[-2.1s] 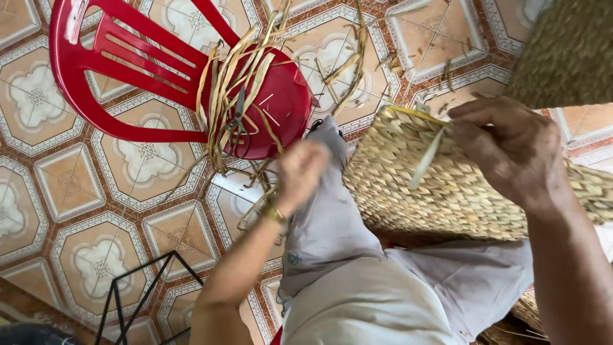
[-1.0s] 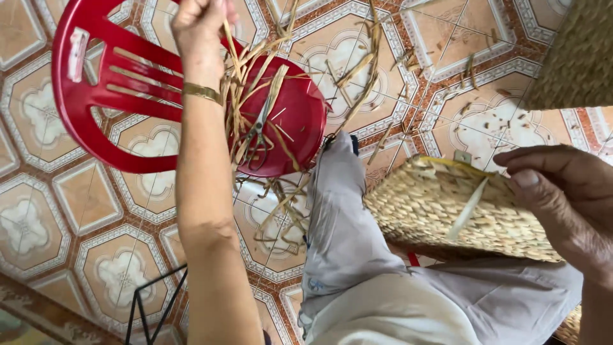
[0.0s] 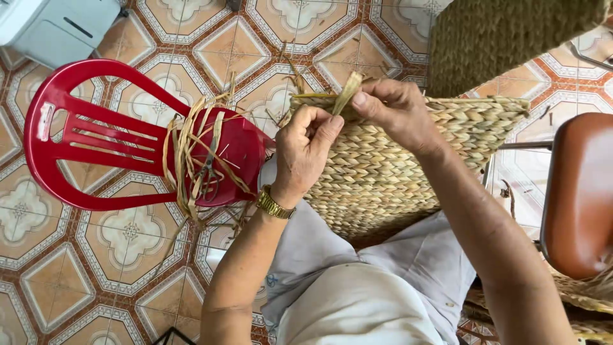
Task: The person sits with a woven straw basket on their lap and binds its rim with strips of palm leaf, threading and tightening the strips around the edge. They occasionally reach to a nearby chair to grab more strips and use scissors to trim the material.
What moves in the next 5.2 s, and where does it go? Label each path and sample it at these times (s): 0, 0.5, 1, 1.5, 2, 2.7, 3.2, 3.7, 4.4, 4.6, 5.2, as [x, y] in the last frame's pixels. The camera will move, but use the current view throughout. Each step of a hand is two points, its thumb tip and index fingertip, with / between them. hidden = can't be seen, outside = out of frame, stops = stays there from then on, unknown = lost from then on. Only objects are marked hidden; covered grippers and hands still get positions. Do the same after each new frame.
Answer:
woven straw basket: [388, 163] [366, 160] stops
metal scissors: [205, 171] [205, 171] [205, 171] [205, 171] [205, 171] [189, 210] [223, 214] [313, 179] [279, 82] [278, 65] [336, 188]
long dried palm leaf strip: [347, 94] [343, 105] [357, 143] [387, 144] [390, 163] [396, 192] [368, 216] [365, 223] [327, 159] [373, 98] [420, 81]
left hand: [342, 122]/[332, 123] [332, 121]/[330, 111] [348, 167]/[353, 178] [288, 261]/[297, 267] [194, 224]/[198, 224] [189, 212]/[188, 207] [252, 224]/[232, 208] [327, 203]/[308, 166] [293, 101]/[278, 63] [315, 75]/[279, 25] [356, 202]/[344, 173]
right hand: [355, 106]/[350, 102] [344, 108]/[337, 114] [414, 40]/[402, 66] [490, 40]/[479, 61] [457, 86]/[450, 98] [359, 141]/[353, 128] [336, 148]/[335, 153] [329, 154]/[327, 156] [331, 191]/[325, 184] [364, 114]/[354, 116] [442, 65]/[426, 67]

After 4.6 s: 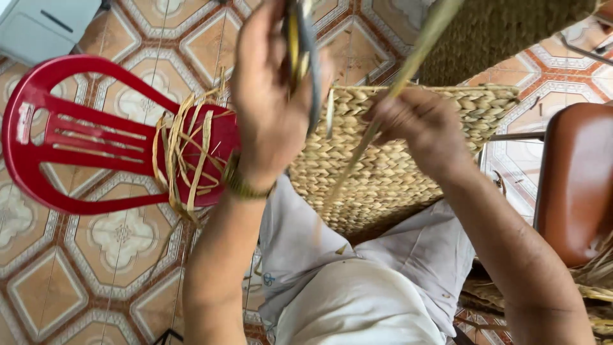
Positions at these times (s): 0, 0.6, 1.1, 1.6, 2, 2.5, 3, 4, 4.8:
metal scissors: [300, 43] [348, 185] [292, 178] [287, 174] [203, 168] [196, 159] stops
long dried palm leaf strip: [393, 91] [444, 75] [422, 94] [414, 90] [415, 111] [323, 178] [251, 134] [314, 132] [327, 188]
left hand: [337, 59]/outside [365, 201]/[354, 169] [315, 191]/[308, 169] [313, 187]/[302, 162] [213, 173]/[203, 175] [278, 163]/[280, 147] [283, 119]/[280, 116] [327, 165]/[332, 148] [337, 90]/[327, 93]
right hand: [382, 107]/[371, 109] [470, 59]/[453, 59] [386, 97]/[376, 101] [381, 96]/[371, 100] [367, 136]/[359, 141] [293, 219]/[293, 218] [359, 72]/[358, 70] [333, 123]/[333, 110] [336, 128]/[335, 123]

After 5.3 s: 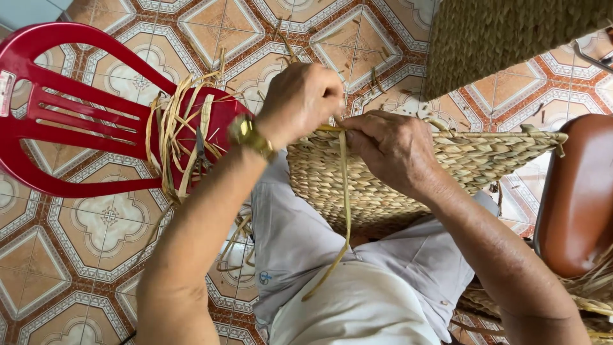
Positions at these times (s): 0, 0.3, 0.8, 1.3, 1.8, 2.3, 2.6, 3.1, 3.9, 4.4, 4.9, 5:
woven straw basket: [400, 177] [395, 176] [396, 177] [394, 172] [398, 172] [395, 170] [396, 170] [396, 169] [392, 173] [386, 171] [387, 176] [390, 178]
long dried palm leaf strip: [346, 206] [344, 211] [342, 213] [335, 206] [342, 200] [344, 197] [340, 199] [343, 193] [275, 69] [288, 38] [301, 6] [306, 8]
left hand: [341, 104]/[334, 100] [322, 154]/[325, 141] [325, 158]/[330, 133] [325, 153]/[329, 129] [326, 146]/[320, 128] [323, 131]/[319, 129] [318, 122]/[312, 125] [322, 131]/[315, 127] [309, 95]/[309, 86] unknown
right hand: [349, 133]/[346, 121] [345, 131]/[341, 125] [349, 134]/[343, 126] [344, 140]/[338, 128] [337, 141]/[339, 136] [342, 138]/[336, 131] [340, 133]/[332, 128] [344, 137]/[333, 132] [340, 141]/[331, 127] [326, 134]/[334, 138] [328, 135]/[343, 140] [328, 139]/[341, 139]

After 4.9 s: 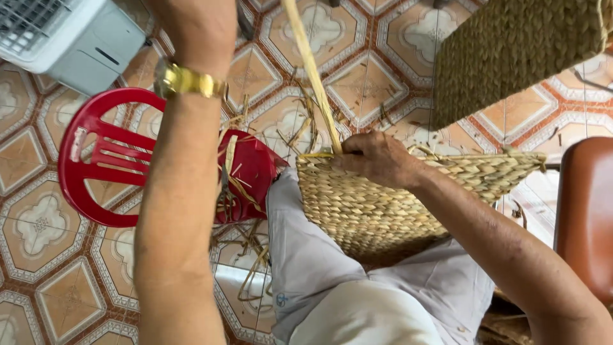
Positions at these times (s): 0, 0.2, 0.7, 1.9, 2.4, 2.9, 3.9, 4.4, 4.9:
long dried palm leaf strip: [308, 62] [314, 61] [312, 74] [343, 94] [339, 106] stops
left hand: [257, 5]/[254, 1] [320, 74]/[341, 74] [289, 23]/[298, 35] [346, 112]/[346, 115] [343, 119]/[348, 113] [348, 122]/[351, 117] [292, 107]/[264, 81] [337, 181]/[331, 179] [333, 179]/[328, 180]
right hand: [336, 165]/[350, 169] [336, 168]/[348, 168] [348, 174]/[347, 157] [349, 174]/[347, 159] [349, 173]/[348, 157] [349, 171]/[346, 150] [347, 162]/[348, 155] [344, 153]/[344, 153] [342, 152]/[343, 157]

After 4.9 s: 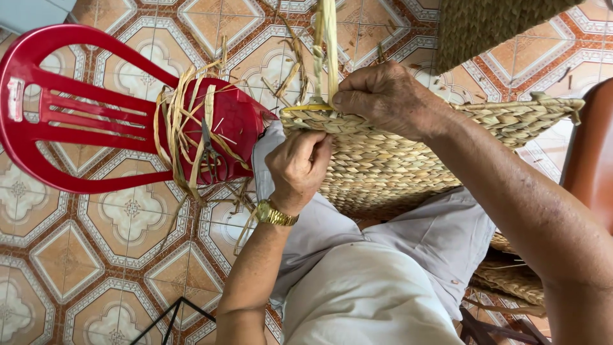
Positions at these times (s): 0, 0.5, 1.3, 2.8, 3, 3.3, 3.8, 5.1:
long dried palm leaf strip: [331, 43] [332, 45] [328, 54] [315, 33] [304, 33] [371, 20] [358, 32] [349, 39]
left hand: [326, 136]/[321, 137] [329, 132]/[324, 136] [333, 148]/[332, 133] unknown
right hand: [336, 103]/[338, 110] [337, 104]/[338, 108] [334, 102]/[338, 111] [340, 113]/[340, 116] [338, 127]/[346, 115] [341, 120]/[342, 115] [343, 128]/[346, 120] [347, 129]/[342, 109]

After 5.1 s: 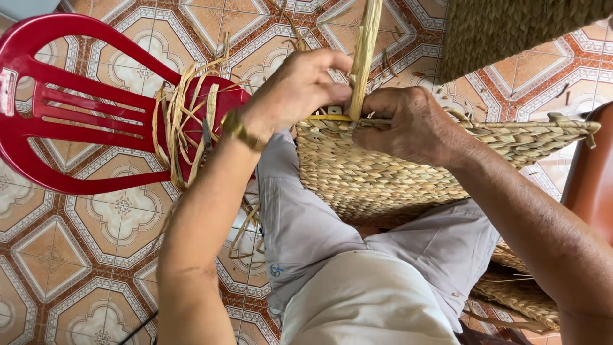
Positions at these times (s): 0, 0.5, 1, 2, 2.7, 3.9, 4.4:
long dried palm leaf strip: [365, 48] [349, 69] [303, 232] [326, 224] [320, 222] [332, 71] hidden
left hand: [350, 104]/[355, 88] [338, 158]/[343, 159] [273, 201]/[261, 188] [350, 183]/[350, 175] [345, 188]/[345, 182] [297, 13]/[329, 25] unknown
right hand: [358, 138]/[354, 117] [354, 115]/[356, 123] [355, 122]/[347, 111] [363, 133]/[357, 111] [361, 134]/[360, 118] [356, 138]/[357, 132] [355, 153]/[354, 130]

